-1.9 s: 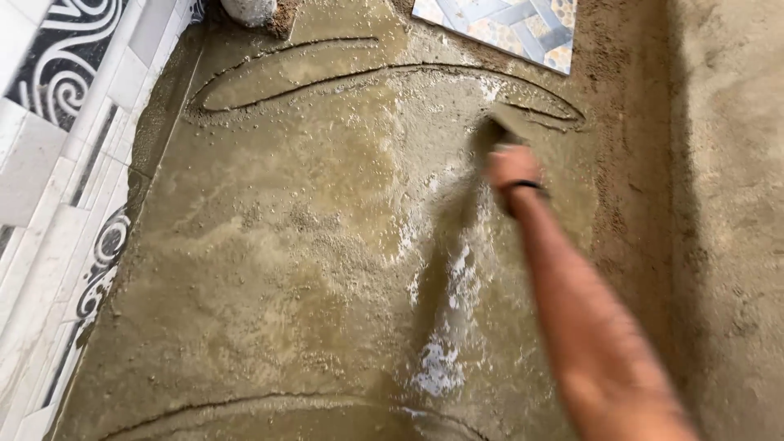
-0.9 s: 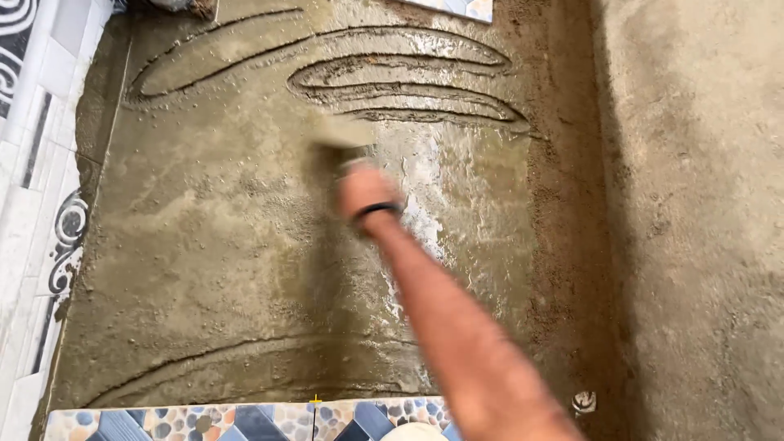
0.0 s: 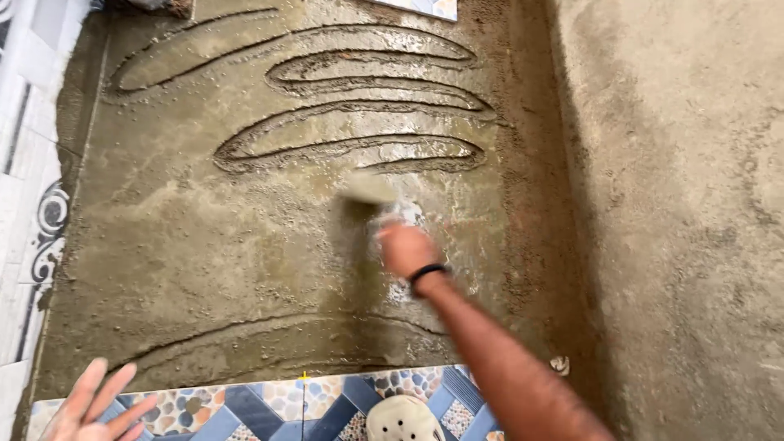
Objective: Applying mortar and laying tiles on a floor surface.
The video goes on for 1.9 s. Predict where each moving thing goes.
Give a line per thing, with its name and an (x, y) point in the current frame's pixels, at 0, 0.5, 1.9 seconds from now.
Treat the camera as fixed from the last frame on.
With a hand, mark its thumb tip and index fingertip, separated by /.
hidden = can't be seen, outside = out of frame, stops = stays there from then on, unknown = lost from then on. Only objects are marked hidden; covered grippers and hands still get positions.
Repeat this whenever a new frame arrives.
trowel with orange handle: (375, 201) (502, 228) (526, 347)
left hand: (101, 415)/(108, 369) (132, 403)/(143, 355) (121, 395)/(126, 358)
right hand: (394, 241)/(394, 243) (506, 251)/(508, 271) (543, 380)/(542, 394)

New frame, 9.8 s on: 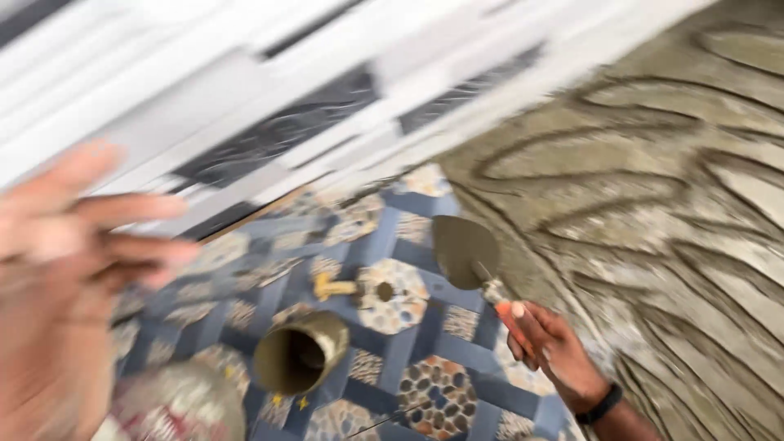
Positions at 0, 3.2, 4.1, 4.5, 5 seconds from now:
trowel with orange handle: (483, 274) (441, 271) stops
light blue plastic packet: hidden outside (414, 323) (425, 315) (425, 319)
left hand: (50, 221)/(69, 163) outside (425, 274)/(418, 295) (409, 267)/(395, 237) (238, 244)/(247, 239)
right hand: (518, 312)/(502, 325) outside/(461, 436) (464, 340)/(441, 316) (468, 325)/(457, 318) (449, 371)/(453, 353)

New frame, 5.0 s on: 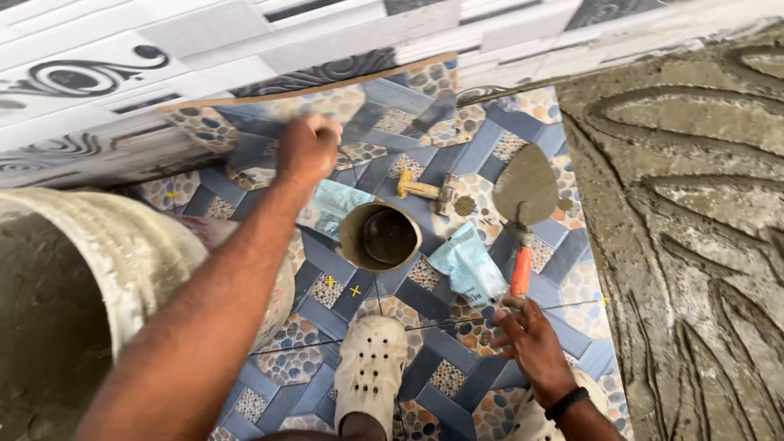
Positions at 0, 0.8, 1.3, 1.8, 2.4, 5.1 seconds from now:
blue and yellow plastic packet: (336, 206) (337, 195) (341, 171) (322, 181) (292, 211) (292, 211)
left hand: (336, 132)/(342, 132) (339, 200)/(336, 189) (319, 165)/(345, 168) (316, 184)/(299, 176) outside unknown
right hand: (501, 314)/(503, 302) (505, 328)/(497, 322) (510, 336)/(502, 332) (512, 334)/(502, 332) (505, 202)/(498, 188) unknown

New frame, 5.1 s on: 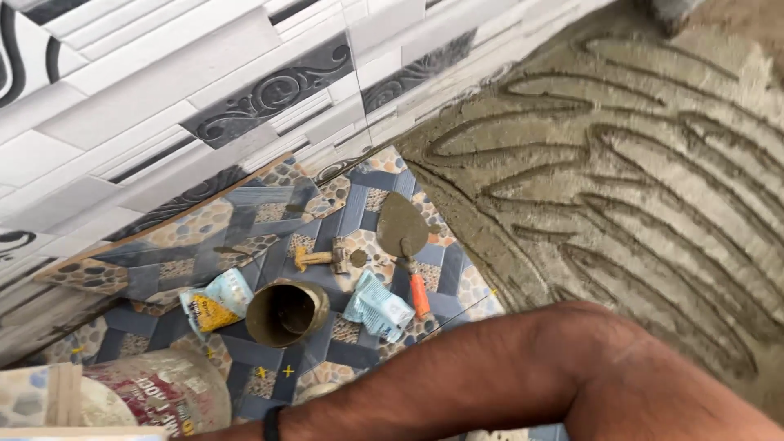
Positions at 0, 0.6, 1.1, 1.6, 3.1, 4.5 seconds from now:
blue pebble-pattern floor tile: hidden (268, 164) (510, 169) (512, 182) (511, 177) (505, 182)

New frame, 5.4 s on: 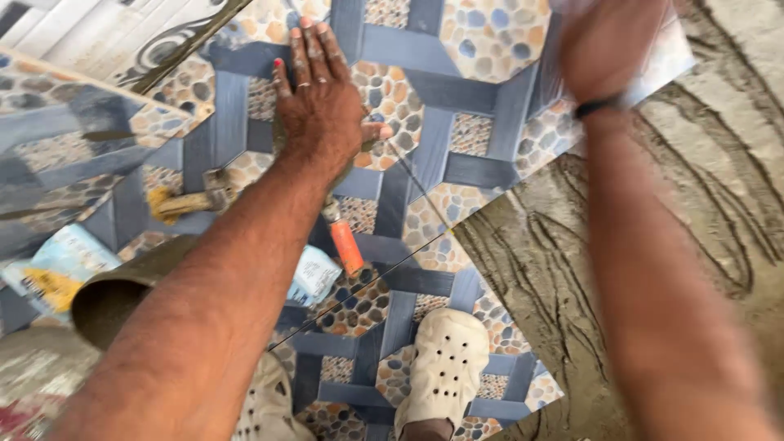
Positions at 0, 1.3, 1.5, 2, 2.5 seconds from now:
blue pebble-pattern floor tile: (492, 37) (503, 7) stops
yellow cross tile spacer: outside outside outside outside (182, 398)
left hand: (392, 134)/(321, 25) (113, 295)/(115, 299) (155, 326)/(148, 315) (235, 335)/(217, 335) (261, 315)/(241, 316)

